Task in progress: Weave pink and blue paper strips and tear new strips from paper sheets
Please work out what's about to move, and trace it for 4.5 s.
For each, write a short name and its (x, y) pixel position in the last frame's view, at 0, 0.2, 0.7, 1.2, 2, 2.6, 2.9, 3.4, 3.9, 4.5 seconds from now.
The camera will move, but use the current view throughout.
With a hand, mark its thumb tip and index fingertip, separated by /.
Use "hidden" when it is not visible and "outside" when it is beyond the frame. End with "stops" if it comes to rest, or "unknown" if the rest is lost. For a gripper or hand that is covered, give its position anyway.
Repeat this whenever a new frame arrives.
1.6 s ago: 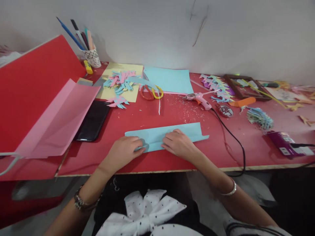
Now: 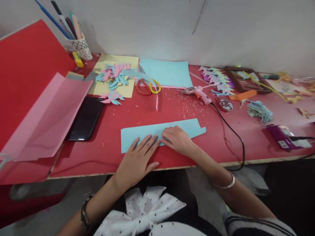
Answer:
left hand: (157, 161)/(159, 143) (161, 167)/(162, 145) (161, 167)/(161, 145) (161, 167)/(160, 145) (180, 165)/(179, 141) (180, 166)/(179, 141) (168, 146)/(171, 134) (165, 144)/(162, 146) (160, 139)/(152, 142) (151, 138)/(145, 142)
right hand: (159, 139)/(164, 141) (166, 140)/(171, 140) (176, 134)/(180, 138) (188, 133)/(192, 138) (196, 132)/(199, 136) (201, 131)/(201, 136) (192, 140)/(190, 133) (180, 144)/(179, 145) (178, 137)/(181, 141) (180, 136)/(180, 141)

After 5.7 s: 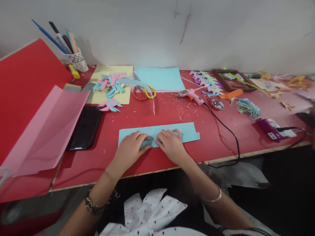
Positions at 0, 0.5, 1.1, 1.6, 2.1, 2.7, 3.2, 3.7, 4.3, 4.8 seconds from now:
left hand: (150, 145)/(147, 141) (141, 145)/(141, 141) (120, 147)/(127, 142) (133, 152)/(137, 141) (143, 143)/(144, 144) (137, 139)/(138, 141) (139, 138)/(138, 142) (140, 138)/(137, 142) (136, 139)/(133, 144) (128, 141)/(127, 145)
right hand: (156, 138)/(158, 142) (160, 142)/(164, 141) (192, 137)/(191, 137) (183, 143)/(178, 137) (152, 142)/(152, 144) (146, 138)/(146, 140) (168, 133)/(169, 136) (187, 128)/(187, 132) (197, 128)/(199, 131) (167, 140)/(166, 140)

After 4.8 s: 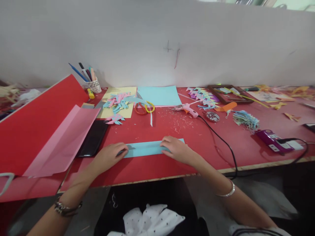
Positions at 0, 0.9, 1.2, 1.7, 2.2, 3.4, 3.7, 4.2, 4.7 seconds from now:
light blue folded paper sheet: (149, 148) (154, 150) (161, 148) (154, 150) (155, 150) (154, 150) stops
left hand: (126, 150)/(126, 154) (130, 154)/(131, 158) (110, 148)/(110, 154) (141, 153)/(145, 147) (144, 156)/(146, 144) (143, 154)/(142, 159) (143, 154)/(140, 160) (141, 152)/(137, 158) (133, 152)/(131, 159)
right hand: (162, 150)/(161, 150) (161, 148)/(165, 152) (167, 145)/(170, 149) (147, 154)/(149, 150) (188, 143)/(183, 143) (146, 154)/(146, 156) (157, 151)/(157, 154) (176, 144)/(176, 148) (184, 142)/(184, 145)

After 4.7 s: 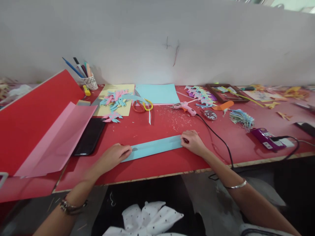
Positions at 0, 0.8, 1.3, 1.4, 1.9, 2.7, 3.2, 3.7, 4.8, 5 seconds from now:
light blue folded paper sheet: (150, 148) (147, 147) (147, 147) (150, 146) (150, 140) (149, 141) (148, 144) (148, 144) (144, 146) (143, 145)
left hand: (132, 150)/(129, 157) (136, 147)/(136, 151) (127, 147)/(126, 154) (119, 147)/(119, 155) (129, 145)/(133, 142) (136, 152)/(139, 151) (134, 159)/(138, 158) (135, 158)/(138, 154) (128, 160)/(124, 167) (126, 160)/(120, 168)
right hand: (182, 140)/(182, 143) (148, 148)/(150, 152) (152, 146)/(155, 152) (157, 144)/(160, 151) (155, 148)/(154, 148) (154, 148)/(151, 150) (157, 155)/(152, 156) (155, 156)/(152, 154) (142, 154)/(146, 159) (142, 153)/(147, 158)

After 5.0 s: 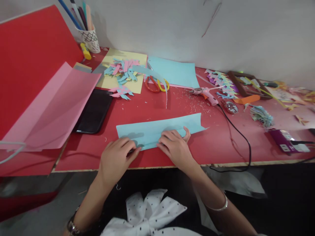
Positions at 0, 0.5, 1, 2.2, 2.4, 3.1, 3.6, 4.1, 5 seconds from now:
light blue folded paper sheet: (159, 131) (160, 132) (160, 132) (162, 133) (162, 133) (161, 133) (161, 134) (154, 137) (148, 131)
left hand: (140, 145)/(132, 154) (139, 144)/(130, 153) (131, 147)/(123, 153) (164, 165)/(159, 145) (164, 164)/(159, 145) (158, 165)/(159, 144) (157, 165)/(159, 145) (173, 149)/(173, 141) (166, 143)/(159, 147)
right hand: (158, 140)/(161, 146) (158, 139)/(162, 145) (158, 139)/(163, 145) (184, 133)/(185, 139) (185, 133)/(186, 139) (201, 133)/(201, 136) (200, 132)/(202, 136) (194, 136)/(196, 138) (178, 142)/(178, 147)

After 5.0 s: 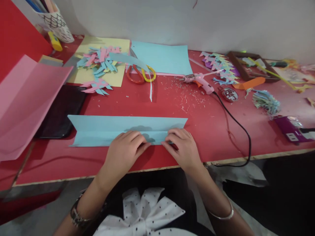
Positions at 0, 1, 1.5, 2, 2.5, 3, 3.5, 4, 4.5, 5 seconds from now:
light blue folded paper sheet: (128, 130) (126, 130) (126, 130) (126, 130) (126, 130) (127, 131) (138, 133) (141, 133) (141, 133) (143, 133)
left hand: (149, 142)/(143, 147) (146, 141)/(141, 146) (147, 141)/(140, 145) (145, 141)/(139, 145) (145, 142)/(139, 145) (140, 142)/(133, 145) (146, 144)/(144, 147) (123, 143)/(116, 146) (105, 143)/(102, 144) (90, 144)/(98, 138)
right hand: (163, 140)/(165, 145) (169, 141)/(171, 146) (170, 139)/(174, 145) (177, 142)/(179, 147) (177, 140)/(180, 146) (180, 142)/(181, 144) (158, 144)/(159, 147) (165, 141)/(170, 147) (180, 141)/(183, 146) (194, 142)/(191, 142)

